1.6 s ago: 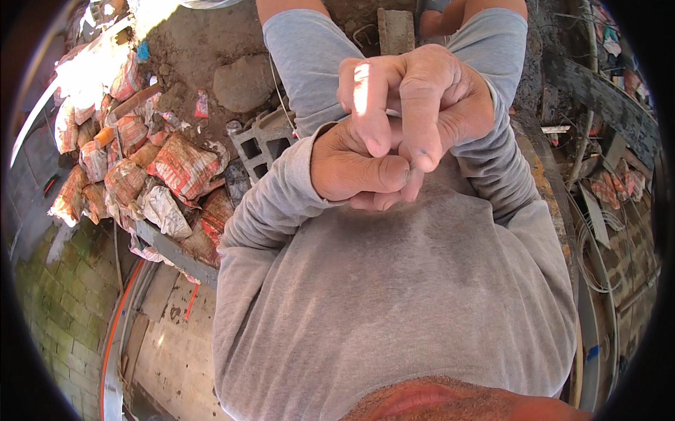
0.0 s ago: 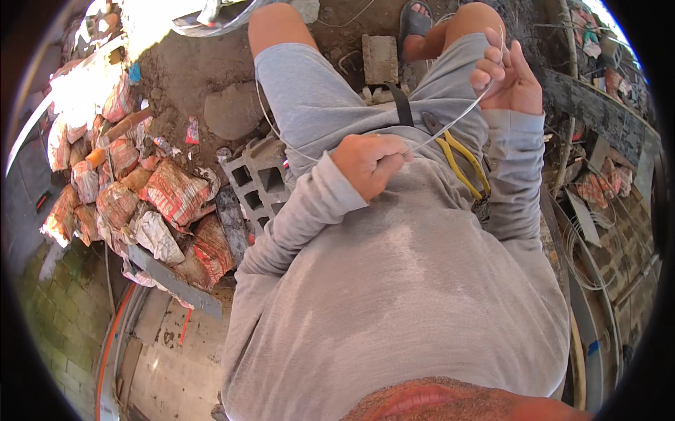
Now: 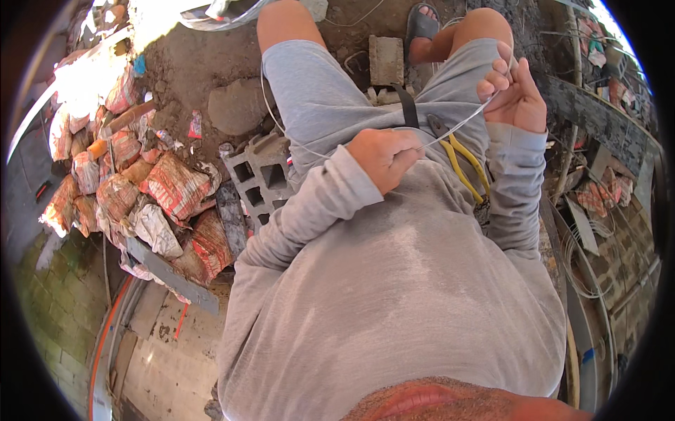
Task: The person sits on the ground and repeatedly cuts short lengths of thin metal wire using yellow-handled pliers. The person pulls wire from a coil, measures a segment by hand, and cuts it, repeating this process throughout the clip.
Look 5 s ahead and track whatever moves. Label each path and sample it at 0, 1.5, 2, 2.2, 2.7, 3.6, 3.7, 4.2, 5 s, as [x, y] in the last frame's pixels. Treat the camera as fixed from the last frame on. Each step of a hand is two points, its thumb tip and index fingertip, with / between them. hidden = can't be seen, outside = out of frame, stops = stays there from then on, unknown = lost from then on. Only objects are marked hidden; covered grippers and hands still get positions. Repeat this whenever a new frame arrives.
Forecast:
thin metal wire: [456, 127] [417, 102] [417, 105] [413, 110] [410, 122] [407, 107] [412, 112] [439, 112] [445, 137]
left hand: [413, 150]/[420, 147] [399, 135]/[404, 129] [407, 135]/[401, 124] [388, 114]/[402, 125] [403, 111]/[396, 116] [388, 120]/[396, 113] [388, 120]/[401, 123] [423, 115]/[440, 129] [414, 165]/[431, 172]
right hand: [518, 65]/[497, 48] [449, 71]/[424, 44] [451, 71]/[432, 49] [453, 66]/[437, 45] [454, 66]/[441, 49] [444, 74]/[428, 49] [442, 83]/[424, 56] [446, 82]/[415, 58] [479, 77]/[469, 64]

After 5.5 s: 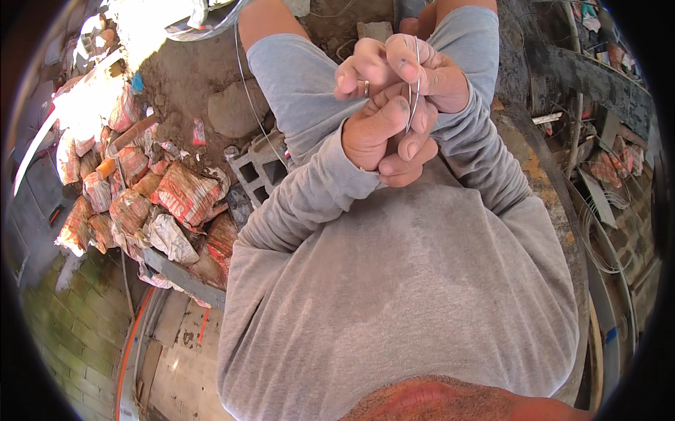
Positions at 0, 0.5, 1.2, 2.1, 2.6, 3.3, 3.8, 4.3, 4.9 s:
thin metal wire: [412, 105] [405, 93] [414, 135] [336, 163] [377, 109] [380, 72] [337, 94] [333, 96] [353, 93]
yellow-handled pliers: hidden [449, 134] [449, 134] [449, 134] [449, 134] [449, 134] [449, 134] [445, 114] [474, 115]
left hand: [394, 95]/[420, 121] [404, 117]/[399, 131] [400, 147]/[415, 164] [328, 171]/[347, 196] [374, 122]/[389, 146] [384, 75]/[394, 89] [331, 99]/[356, 110] [334, 103]/[361, 94] [353, 105]/[381, 102]
right hand: [418, 68]/[406, 81] [419, 78]/[389, 66] [420, 113]/[398, 117] [321, 122]/[317, 143] [378, 93]/[359, 99] [383, 56]/[379, 54] [336, 59]/[324, 77] [432, 117]/[435, 88] [489, 118]/[466, 104]

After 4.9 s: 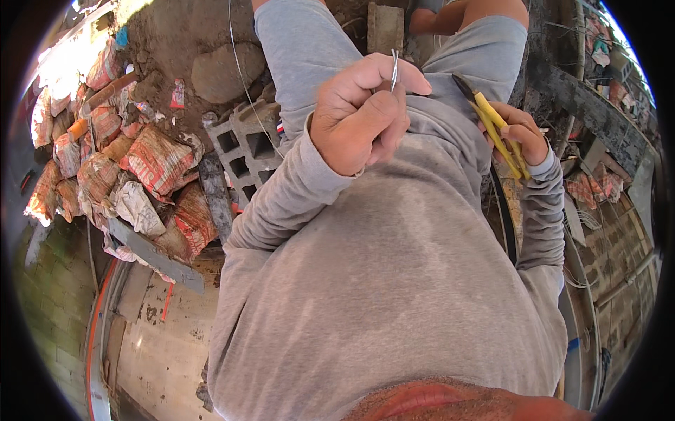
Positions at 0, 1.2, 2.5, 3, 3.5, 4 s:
thin metal wire: [393, 76] [415, 80] [129, 177] [207, 80] [197, 65] [165, 146]
yellow-handled pliers: [489, 121] [462, 97] [252, 255] [392, 55] [360, 29] outside
left hand: [391, 89]/[423, 92] [401, 93]/[430, 94] [238, 250]/[228, 233] [306, 99]/[320, 62] [271, 114]/[290, 84] [94, 184]/[106, 152]
right hand: [504, 128]/[480, 108] [470, 128]/[456, 91] [318, 92]/[219, 27] [380, 68]/[353, 12] [345, 36]/[321, 0] [338, 4]/outside

